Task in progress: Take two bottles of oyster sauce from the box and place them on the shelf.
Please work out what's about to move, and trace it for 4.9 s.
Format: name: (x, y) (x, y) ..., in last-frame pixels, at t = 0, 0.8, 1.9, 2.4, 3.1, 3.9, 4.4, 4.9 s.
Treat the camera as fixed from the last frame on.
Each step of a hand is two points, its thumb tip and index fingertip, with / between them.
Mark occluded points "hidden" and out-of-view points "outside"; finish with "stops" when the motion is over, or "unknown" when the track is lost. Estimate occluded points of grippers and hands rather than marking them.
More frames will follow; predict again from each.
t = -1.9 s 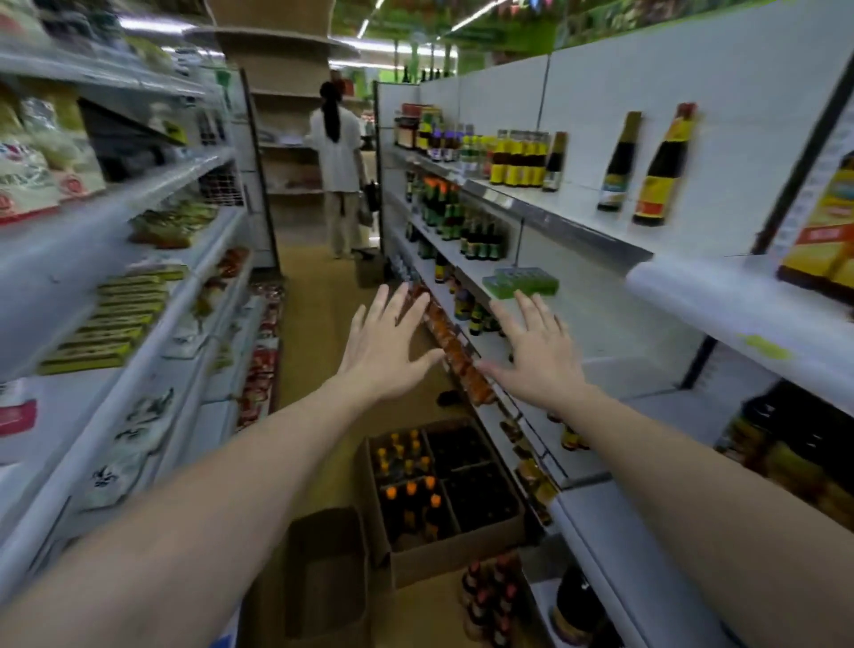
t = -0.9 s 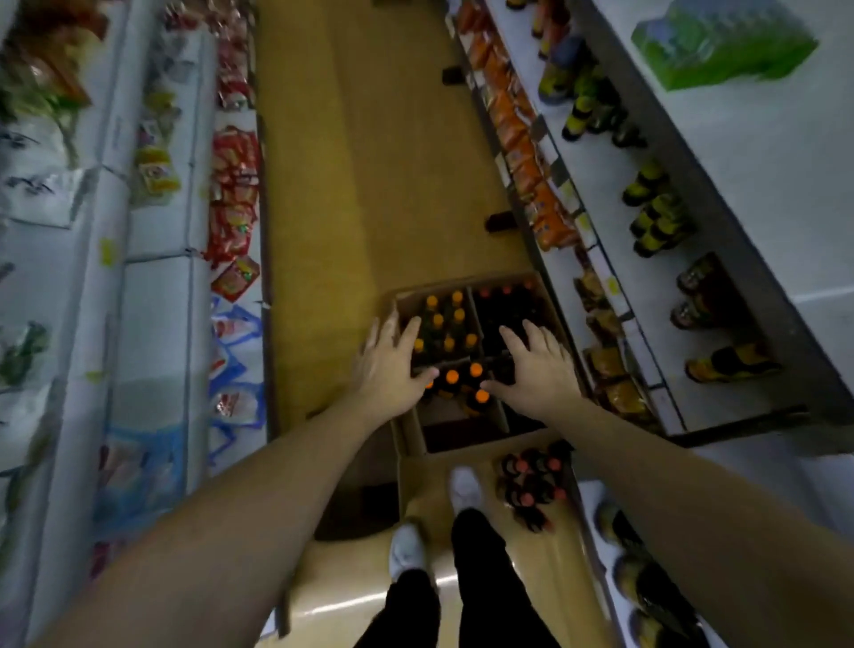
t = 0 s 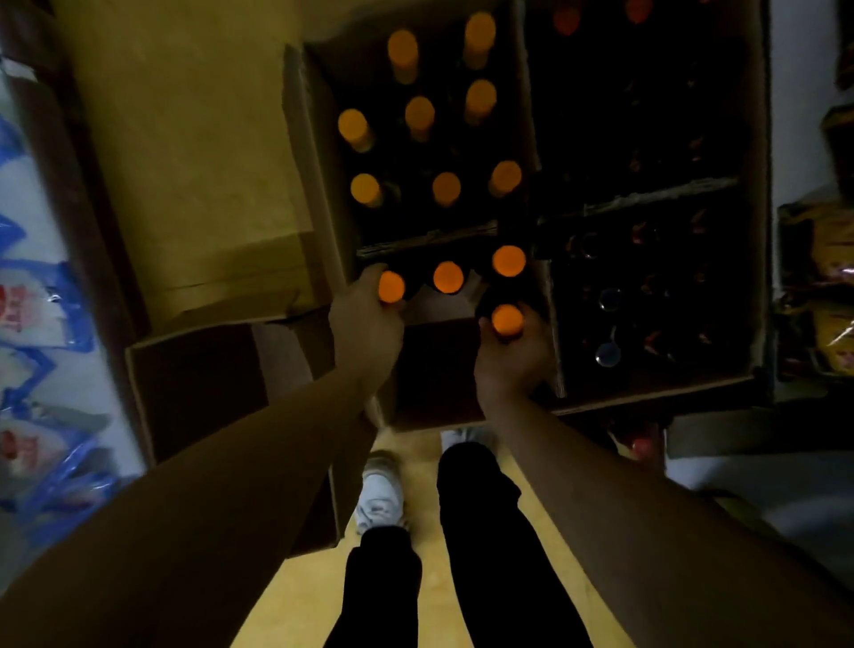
left hand: (388, 306)/(389, 274) (426, 291)/(417, 307) unknown
right hand: (479, 321)/(509, 304) (490, 302)/(505, 310) unknown

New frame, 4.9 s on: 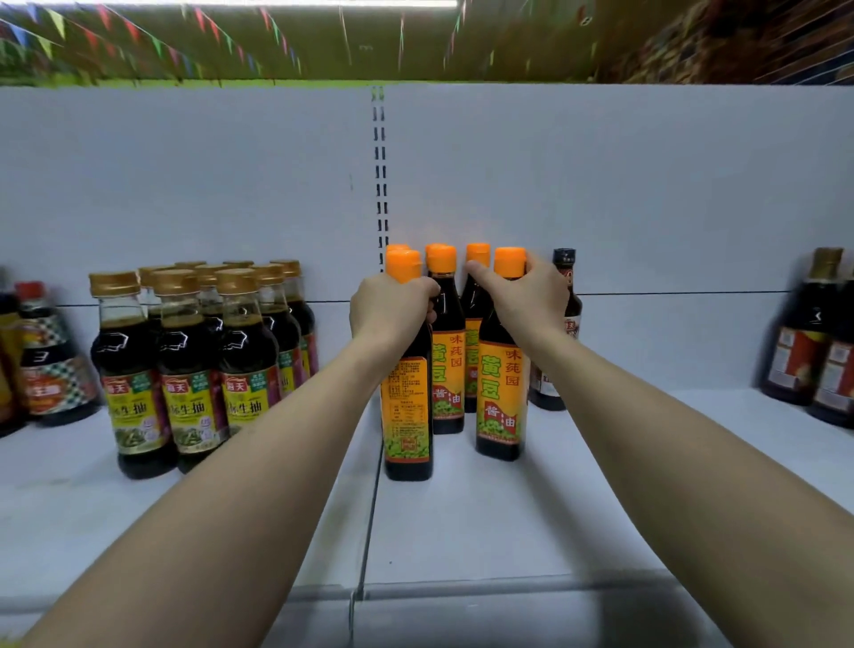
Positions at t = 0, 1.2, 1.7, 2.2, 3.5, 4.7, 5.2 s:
orange-capped dark sauce bottle: (503, 361) (483, 345) (482, 358) (482, 358) (482, 358) hidden hidden
left hand: (434, 284)/(431, 304) (433, 282)/(431, 306) (441, 293)/(428, 309) (437, 340)/(420, 312) (432, 331)/(381, 301) unknown
right hand: (469, 254)/(500, 282) (464, 255)/(493, 249) (411, 236)/(418, 248) (370, 265)/(390, 247) (376, 262)/(405, 223) unknown

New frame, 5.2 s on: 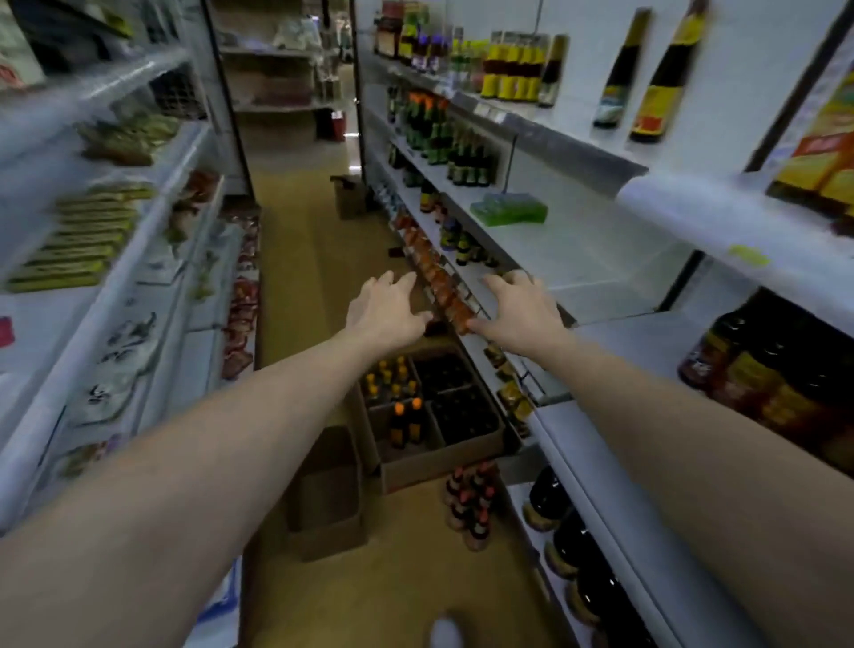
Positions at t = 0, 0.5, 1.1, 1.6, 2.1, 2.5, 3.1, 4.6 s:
orange-capped dark sauce bottle: (398, 425) (398, 425) (398, 425) (398, 425) (401, 425) (398, 430) (393, 409) (677, 55)
orange-capped dark sauce bottle: (415, 421) (415, 421) (415, 421) (415, 421) (422, 419) (421, 423) (421, 408) (819, 100)
left hand: (433, 309)/(410, 268) (397, 327)/(377, 306) (383, 369)/(372, 360) (397, 416)/(389, 405) (400, 426)/(397, 416) (400, 429)/(400, 421) (402, 404)/(400, 405) outside
right hand: (464, 317)/(486, 274) (423, 332)/(437, 310) (411, 372)/(426, 365) (406, 412)/(419, 404) (405, 407)/(418, 408) (406, 405)/(416, 408) (411, 396)/(414, 395) outside

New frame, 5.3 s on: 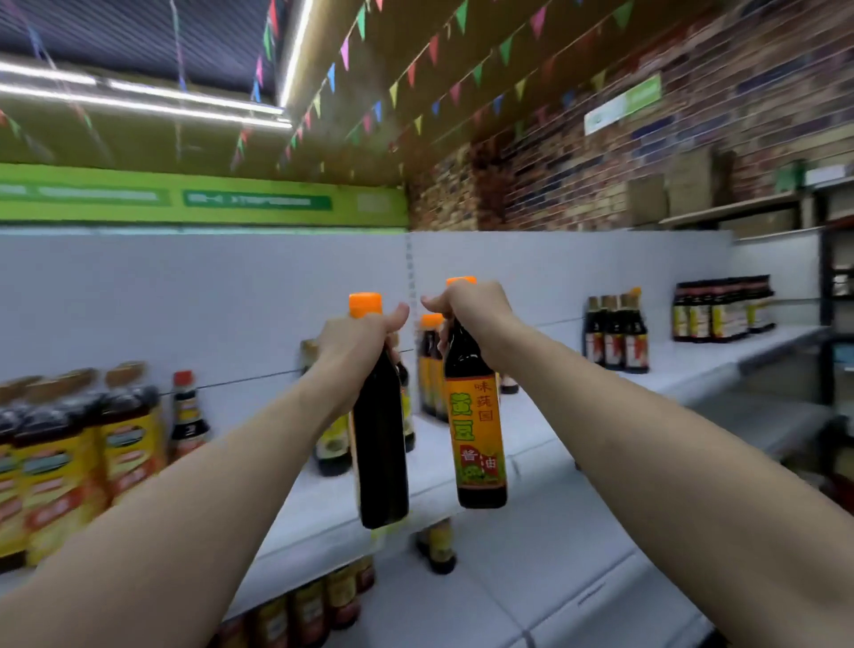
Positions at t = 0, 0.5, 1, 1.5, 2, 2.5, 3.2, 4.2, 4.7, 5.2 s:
orange-capped dark sauce bottle: (378, 420) (497, 365) (513, 366) (507, 370) (508, 370) (491, 376) (486, 374) (484, 367) stops
orange-capped dark sauce bottle: (474, 401) (576, 359) (567, 353) (551, 363) (538, 362) (525, 361) (506, 364) stops
left hand: (413, 307)/(395, 340) (515, 280)/(504, 308) (530, 303)/(520, 327) (521, 310)/(507, 334) (508, 313)/(496, 310) (482, 319)/(473, 321) (478, 317)/(465, 320) (485, 314)/(469, 294) (438, 354)/(459, 363) (452, 352)/(460, 359)
right hand: (421, 303)/(443, 313) (536, 285)/(545, 292) (537, 297)/(546, 303) (522, 316)/(529, 320) (512, 324)/(519, 329) (500, 314)/(505, 306) (495, 306)/(488, 313) (500, 305)/(494, 301) (505, 336)/(482, 345) (511, 335)/(492, 342)

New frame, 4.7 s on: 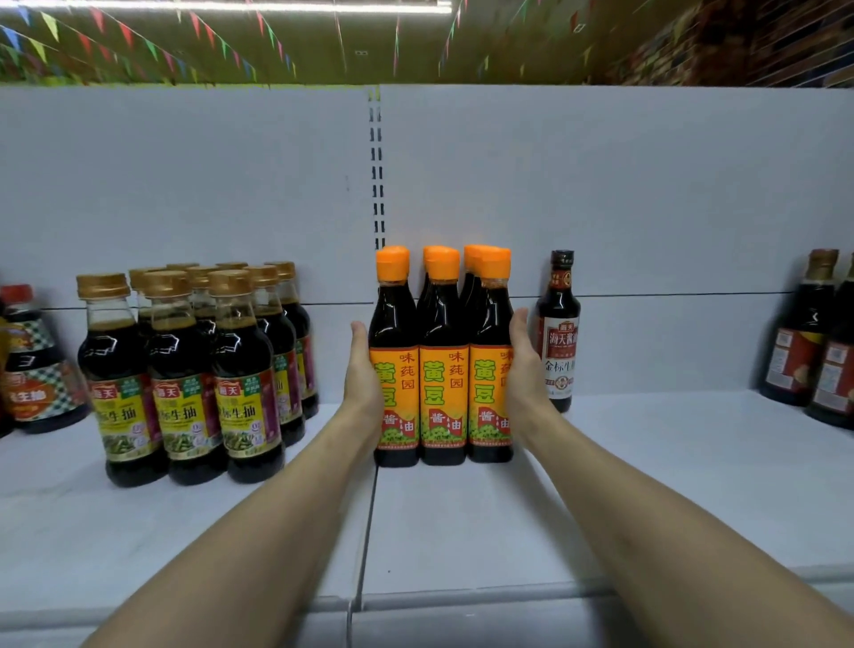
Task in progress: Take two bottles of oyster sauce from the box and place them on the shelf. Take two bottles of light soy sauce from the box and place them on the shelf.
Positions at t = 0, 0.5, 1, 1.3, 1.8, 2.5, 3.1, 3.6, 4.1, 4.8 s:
left hand: (360, 322)/(418, 343) (364, 326)/(405, 338) (334, 383)/(320, 361) (90, 512)/(24, 457) unknown
right hand: (517, 309)/(481, 317) (525, 311)/(496, 315) (466, 379)/(495, 325) (263, 480)/(320, 372) outside unknown

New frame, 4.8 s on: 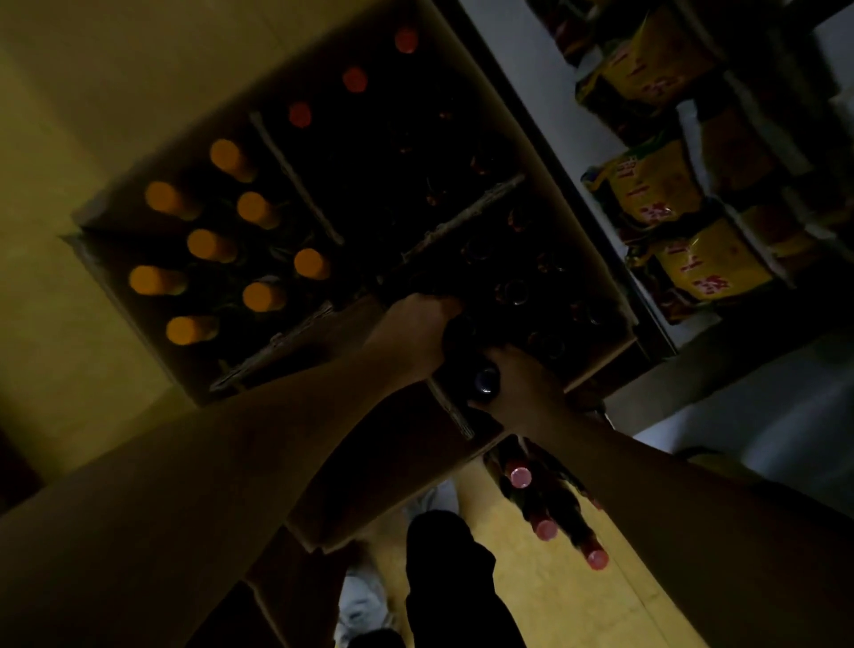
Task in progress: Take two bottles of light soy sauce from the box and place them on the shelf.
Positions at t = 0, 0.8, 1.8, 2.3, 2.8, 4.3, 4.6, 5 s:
red-labelled light soy sauce bottle: (482, 381) (541, 396) hidden hidden hidden hidden hidden hidden
left hand: (444, 330)/(455, 312) (492, 319)/(475, 308) unknown
right hand: (465, 402)/(472, 347) (506, 372)/(518, 370) unknown

